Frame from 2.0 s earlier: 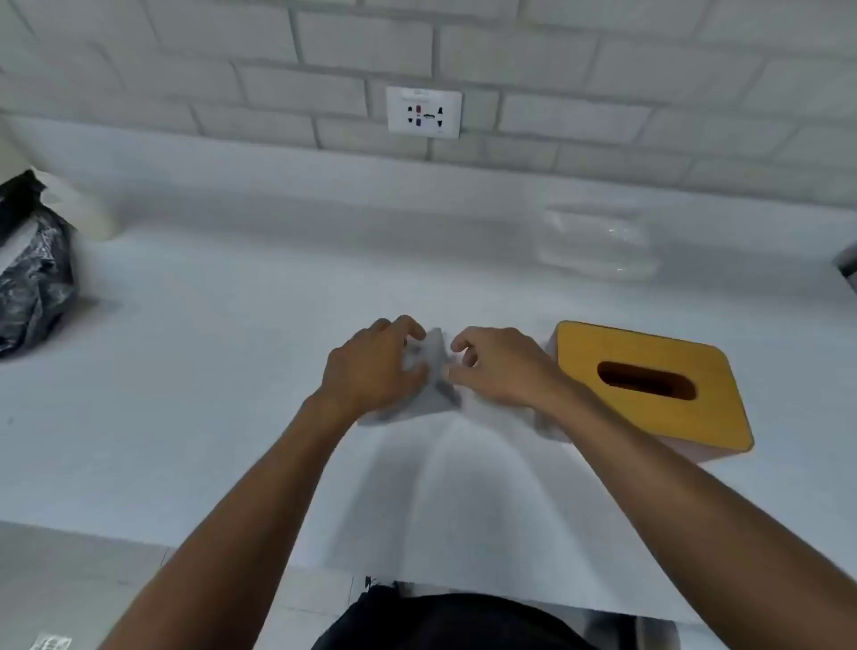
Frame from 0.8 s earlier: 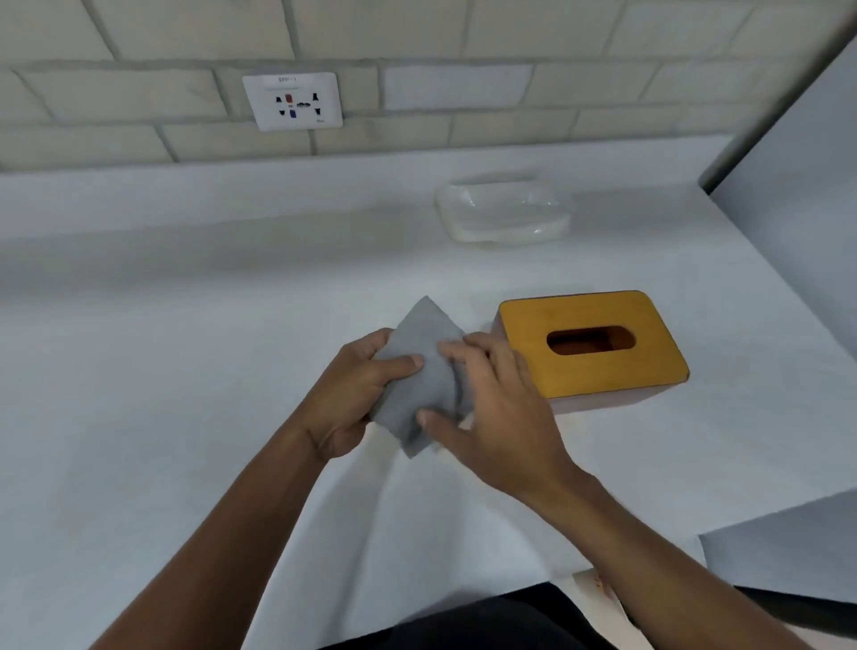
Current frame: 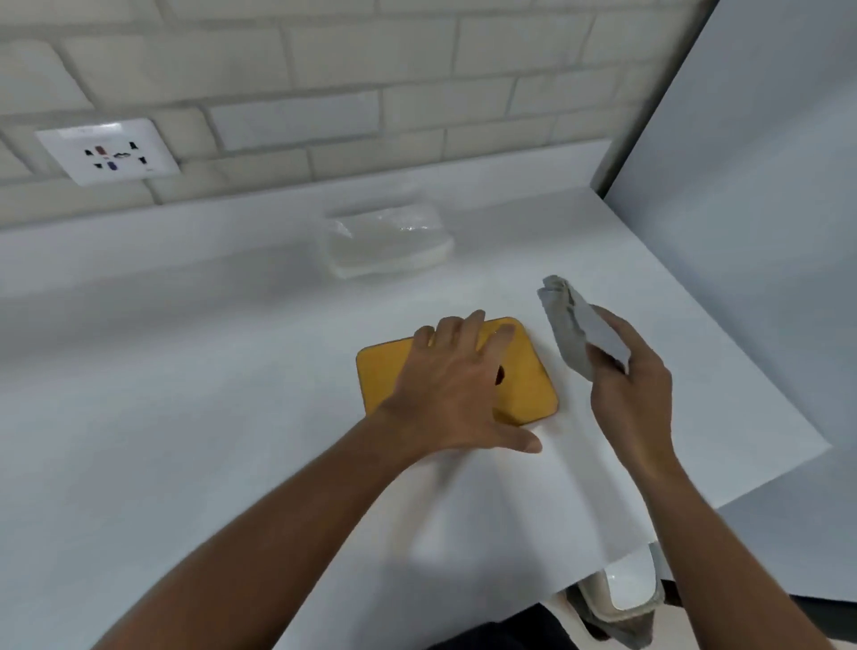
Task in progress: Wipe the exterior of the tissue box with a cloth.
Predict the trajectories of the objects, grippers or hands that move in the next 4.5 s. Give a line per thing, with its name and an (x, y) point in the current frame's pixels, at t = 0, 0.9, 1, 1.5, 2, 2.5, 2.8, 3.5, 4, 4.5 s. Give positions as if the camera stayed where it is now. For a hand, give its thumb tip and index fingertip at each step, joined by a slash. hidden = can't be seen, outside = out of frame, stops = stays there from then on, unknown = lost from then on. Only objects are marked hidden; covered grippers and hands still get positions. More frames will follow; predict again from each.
grey cloth: (583, 328) (466, 243) (440, 238) (349, 255) (358, 277) (347, 307) (344, 305) (339, 283) (329, 299) (321, 311)
brown tissue box with yellow lid: (458, 375) (414, 346) (394, 348) (370, 358) (376, 360) (378, 368) (379, 368) (382, 366) (384, 367) (389, 372)
left hand: (539, 442)/(510, 320) (440, 380)/(365, 229) (408, 386)/(324, 239) (368, 399)/(287, 267) (376, 384)/(307, 267) (378, 386)/(315, 289) (380, 381)/(325, 293) (380, 379)/(313, 278) (382, 397)/(323, 291) (386, 399)/(340, 304)
right hand: (595, 347)/(588, 305) (473, 248)/(455, 215) (448, 240)/(426, 207) (356, 257)/(330, 240) (361, 285)/(329, 249) (360, 334)/(301, 294) (363, 326)/(301, 290) (340, 286)/(311, 263) (336, 304)/(284, 276) (332, 317)/(282, 301)

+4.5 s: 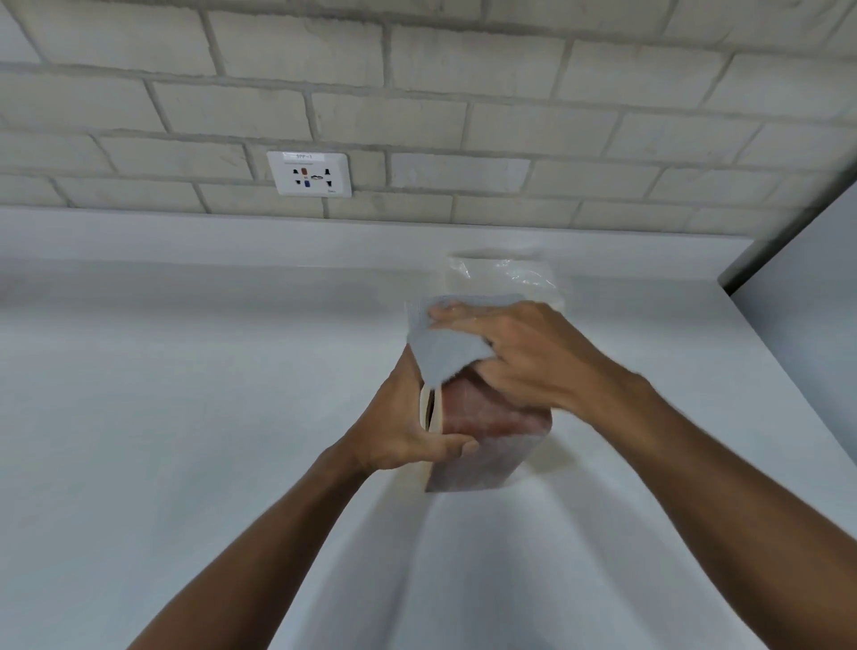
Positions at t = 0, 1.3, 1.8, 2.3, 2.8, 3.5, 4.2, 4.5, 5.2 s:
grey cloth: (455, 338) (526, 339) (521, 331) (507, 338) (498, 348) (520, 329) (503, 350) (497, 357) (481, 330)
left hand: (493, 431)/(462, 335) (501, 430)/(451, 305) (503, 427)/(443, 299) (504, 427)/(450, 299) (505, 430)/(458, 298) (504, 433)/(452, 302) (505, 435)/(453, 307) (498, 434)/(465, 310) (500, 433)/(453, 324)
right hand: (467, 346)/(422, 320) (529, 354)/(510, 303) (525, 342)/(512, 307) (508, 354)/(484, 315) (503, 373)/(476, 328) (526, 338)/(514, 306) (515, 374)/(482, 334) (503, 382)/(459, 342) (488, 341)/(451, 304)

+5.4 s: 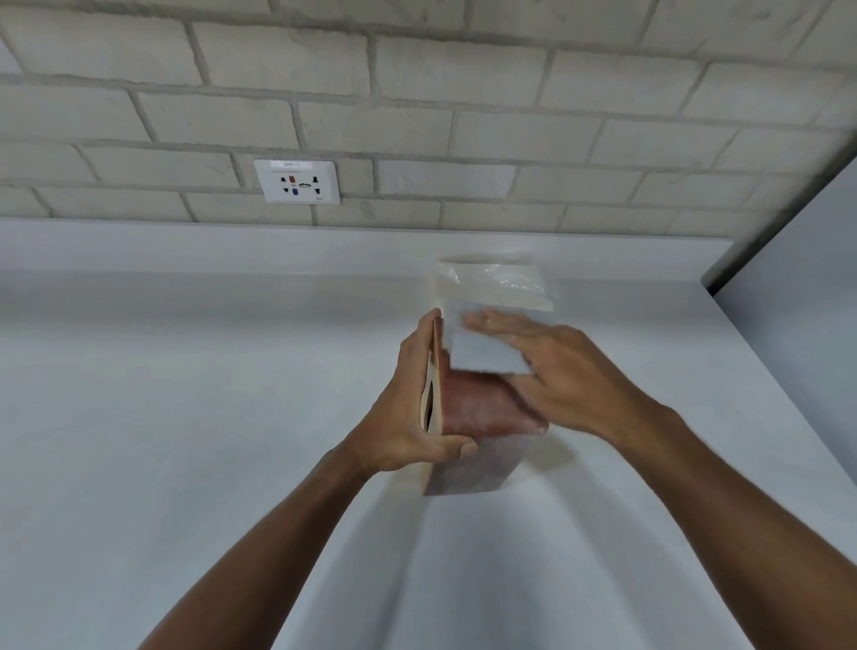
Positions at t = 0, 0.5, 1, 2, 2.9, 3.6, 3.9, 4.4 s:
grey cloth: (491, 340) (523, 379) (514, 351) (498, 374) (548, 434) (538, 345) (523, 338) (475, 358)
left hand: (492, 432)/(444, 308) (486, 442)/(439, 313) (493, 429)/(440, 310) (478, 445)/(440, 315) (493, 446)/(449, 313) (486, 441)/(463, 311) (487, 445)/(455, 311) (480, 450)/(441, 325)
right hand: (495, 360)/(465, 313) (529, 415)/(495, 355) (522, 373)/(491, 327) (494, 414)/(458, 357) (551, 445)/(529, 408) (547, 348)/(521, 328) (526, 338)/(507, 320) (479, 382)/(442, 348)

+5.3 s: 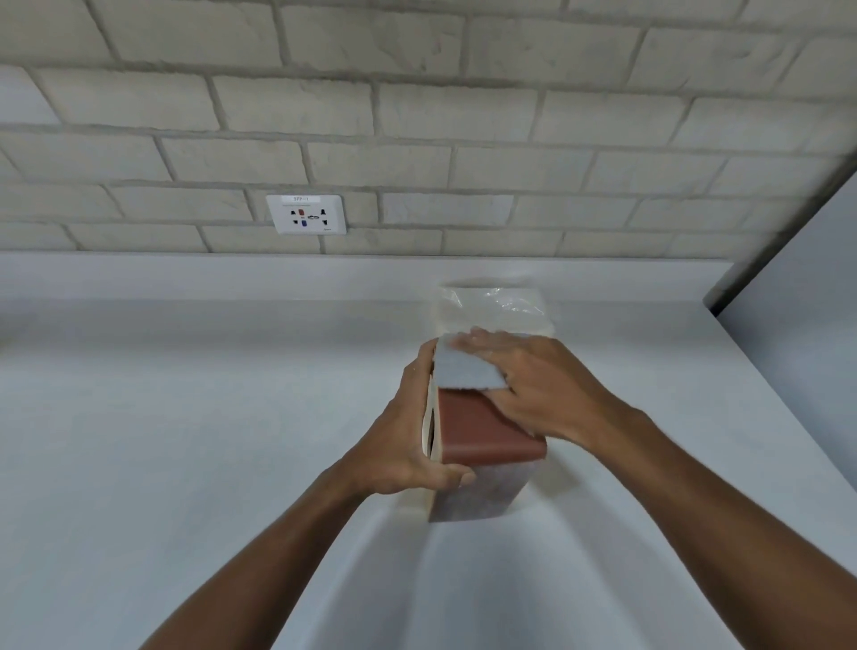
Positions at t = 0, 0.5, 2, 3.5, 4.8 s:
grey cloth: (471, 365) (462, 362) (517, 354) (547, 374) (449, 357)
left hand: (483, 466)/(453, 332) (478, 468)/(447, 356) (485, 459)/(447, 335) (447, 357)/(444, 365) (458, 405)/(448, 363)
right hand: (477, 371)/(450, 336) (470, 376)/(432, 339) (517, 362)/(506, 331) (558, 362)/(573, 393) (452, 356)/(442, 334)

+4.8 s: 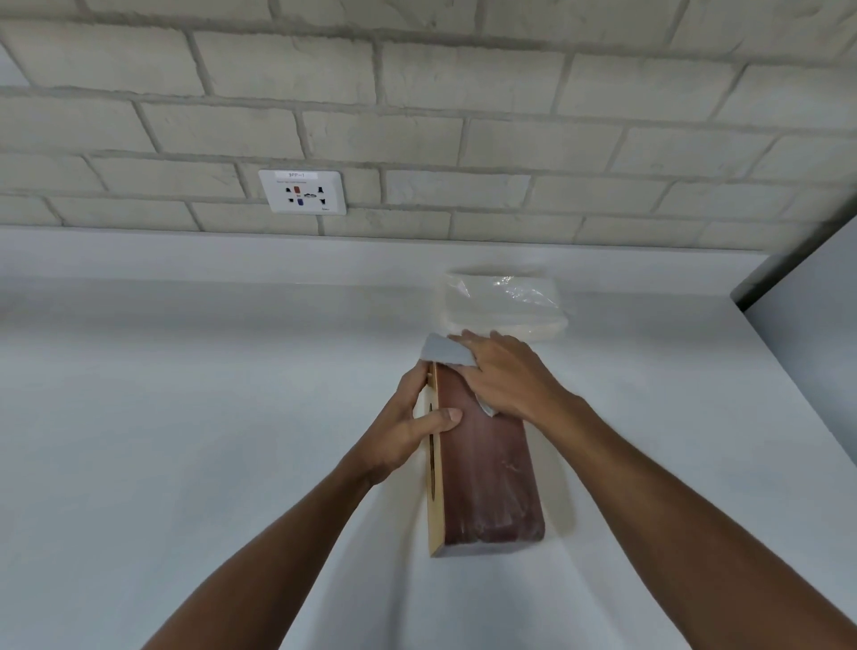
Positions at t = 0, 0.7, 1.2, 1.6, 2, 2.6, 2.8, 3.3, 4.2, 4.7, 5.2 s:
grey cloth: (453, 355) (466, 378) (491, 372) (488, 391) (492, 375) (493, 376) (460, 375) (504, 376) (461, 378) (460, 370) (492, 380)
left hand: (461, 410)/(451, 361) (460, 418)/(450, 358) (461, 417)/(438, 349) (460, 416)/(437, 348) (461, 418)/(437, 348) (461, 418)/(438, 348) (459, 419)/(447, 366) (460, 419)/(437, 349) (461, 421)/(449, 361) (460, 416)/(446, 352) (457, 418)/(435, 349)
right hand: (456, 355)/(446, 329) (473, 392)/(441, 354) (503, 381)/(480, 342) (498, 417)/(462, 376) (505, 389)/(480, 347) (501, 389)/(477, 351) (459, 392)/(433, 359) (512, 389)/(492, 355) (467, 384)/(444, 348) (471, 377)/(448, 339) (506, 400)/(481, 358)

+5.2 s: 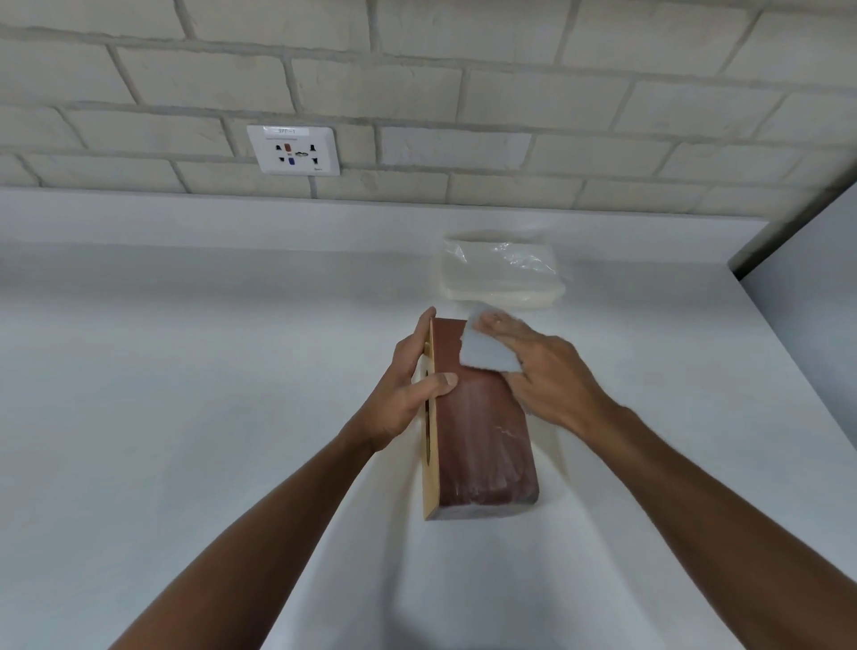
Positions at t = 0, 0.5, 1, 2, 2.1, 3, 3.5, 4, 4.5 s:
grey cloth: (490, 342) (491, 348) (488, 342) (487, 362) (500, 365) (495, 331) (469, 349) (478, 363) (490, 368)
left hand: (455, 379)/(432, 313) (452, 378)/(431, 313) (455, 378)/(433, 313) (458, 374)/(436, 312) (458, 375)/(436, 312) (461, 373)/(435, 310) (462, 376)/(432, 306) (473, 423)/(442, 319) (474, 428)/(442, 321)
right hand: (504, 362)/(480, 320) (506, 375)/(476, 329) (501, 362)/(478, 321) (502, 389)/(471, 342) (514, 394)/(482, 348) (507, 345)/(487, 308) (477, 370)/(449, 331) (489, 388)/(455, 346) (501, 389)/(464, 347)

